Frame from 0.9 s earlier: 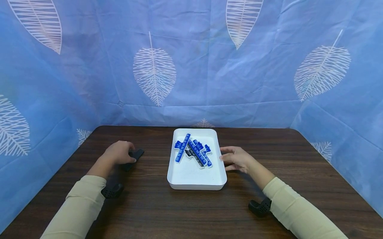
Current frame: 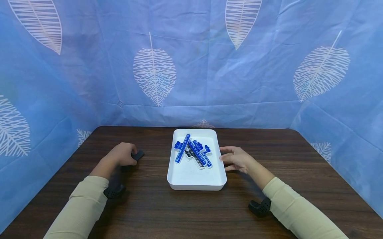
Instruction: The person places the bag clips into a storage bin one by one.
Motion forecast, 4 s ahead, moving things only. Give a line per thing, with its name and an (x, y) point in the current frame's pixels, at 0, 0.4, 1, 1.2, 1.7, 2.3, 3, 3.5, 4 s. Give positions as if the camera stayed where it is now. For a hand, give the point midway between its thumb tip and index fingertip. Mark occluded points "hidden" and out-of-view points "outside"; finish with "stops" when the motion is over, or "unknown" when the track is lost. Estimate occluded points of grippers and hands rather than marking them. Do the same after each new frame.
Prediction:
black bag clip: (133, 159) (136, 159) (141, 156) (144, 156) (150, 154) (158, 151) (169, 147) (175, 146) (181, 147)
left hand: (140, 159) (143, 158) (149, 156) (151, 155) (157, 154) (164, 150) (174, 148) (181, 148) (187, 149)

